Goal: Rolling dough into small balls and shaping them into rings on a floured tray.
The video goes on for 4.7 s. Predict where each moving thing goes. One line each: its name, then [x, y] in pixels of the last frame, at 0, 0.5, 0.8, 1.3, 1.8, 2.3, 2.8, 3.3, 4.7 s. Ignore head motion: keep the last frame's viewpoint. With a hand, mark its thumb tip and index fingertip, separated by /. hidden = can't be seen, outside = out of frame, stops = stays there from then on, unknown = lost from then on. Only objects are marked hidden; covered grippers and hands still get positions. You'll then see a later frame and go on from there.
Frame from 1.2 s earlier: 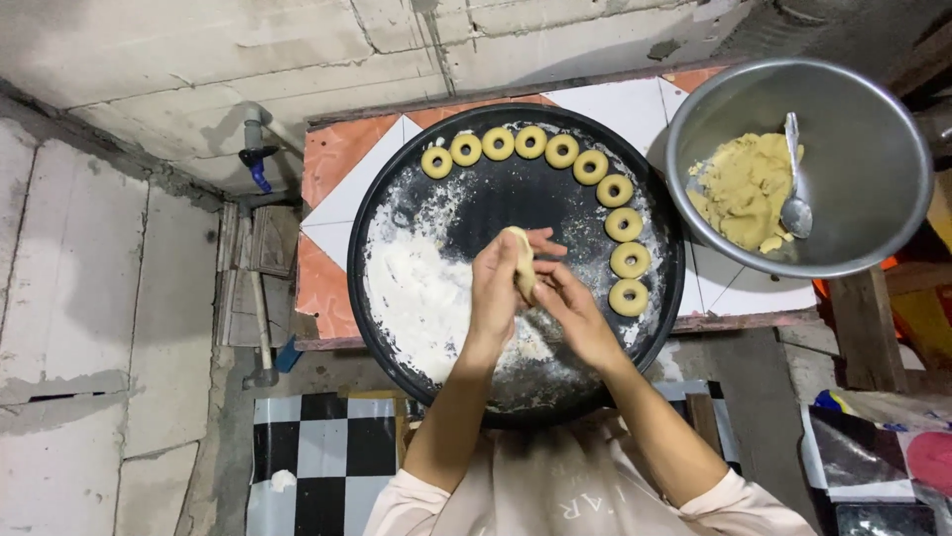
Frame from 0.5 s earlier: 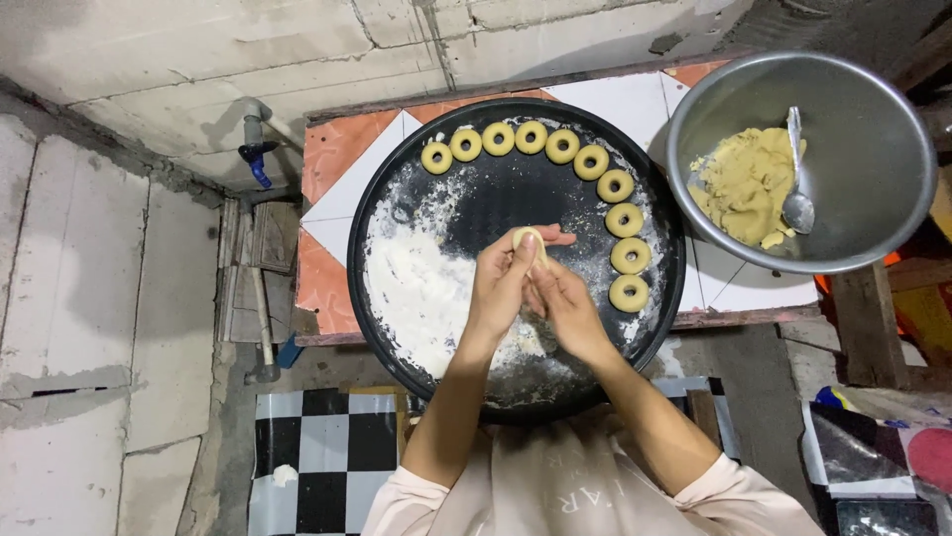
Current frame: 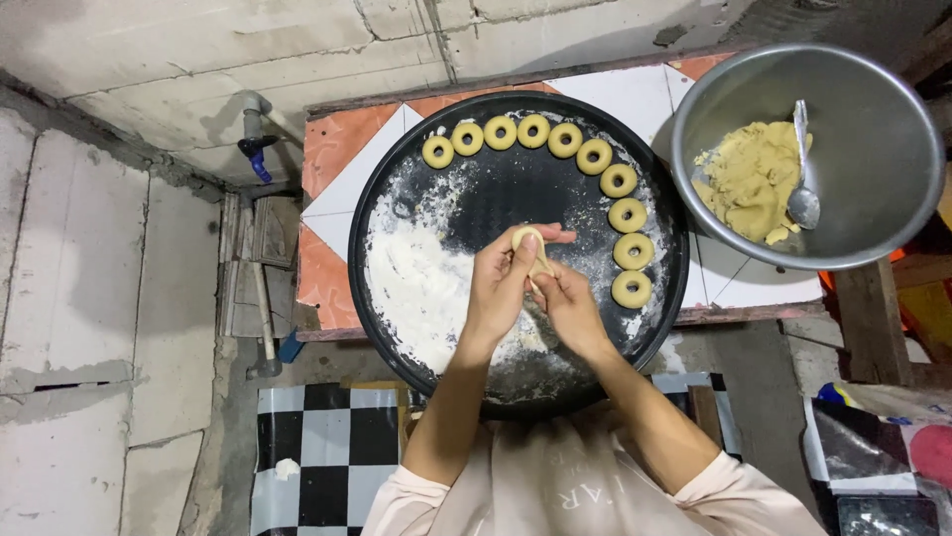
small piece of yellow dough: [531, 249] [521, 250] [499, 259] [517, 255] [500, 255] [529, 252] [523, 265] [510, 257] [521, 257]
left hand: [534, 234]/[559, 233] [514, 231]/[543, 229] [454, 211]/[492, 199] [485, 235]/[535, 224] [496, 240]/[527, 258] [517, 246]/[563, 250] [517, 241]/[551, 244] [514, 241]/[528, 230] [513, 249]/[533, 232]
right hand: [534, 270]/[527, 290] [526, 280]/[521, 290] [526, 312]/[528, 276] [517, 265]/[511, 250] [521, 259]/[526, 232] [525, 262]/[516, 263] [519, 264]/[513, 273] [524, 274]/[513, 276] [534, 231]/[543, 223]

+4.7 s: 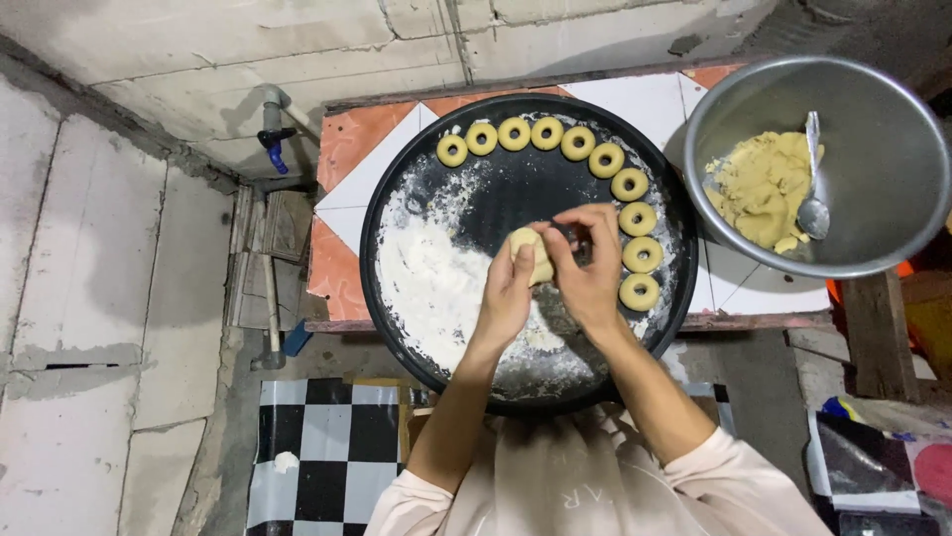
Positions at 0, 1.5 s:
small piece of yellow dough: [531, 253] [502, 248]
left hand: [523, 245]/[543, 229] [484, 230]/[505, 241]
right hand: [545, 227]/[554, 219] [542, 272]/[540, 256]

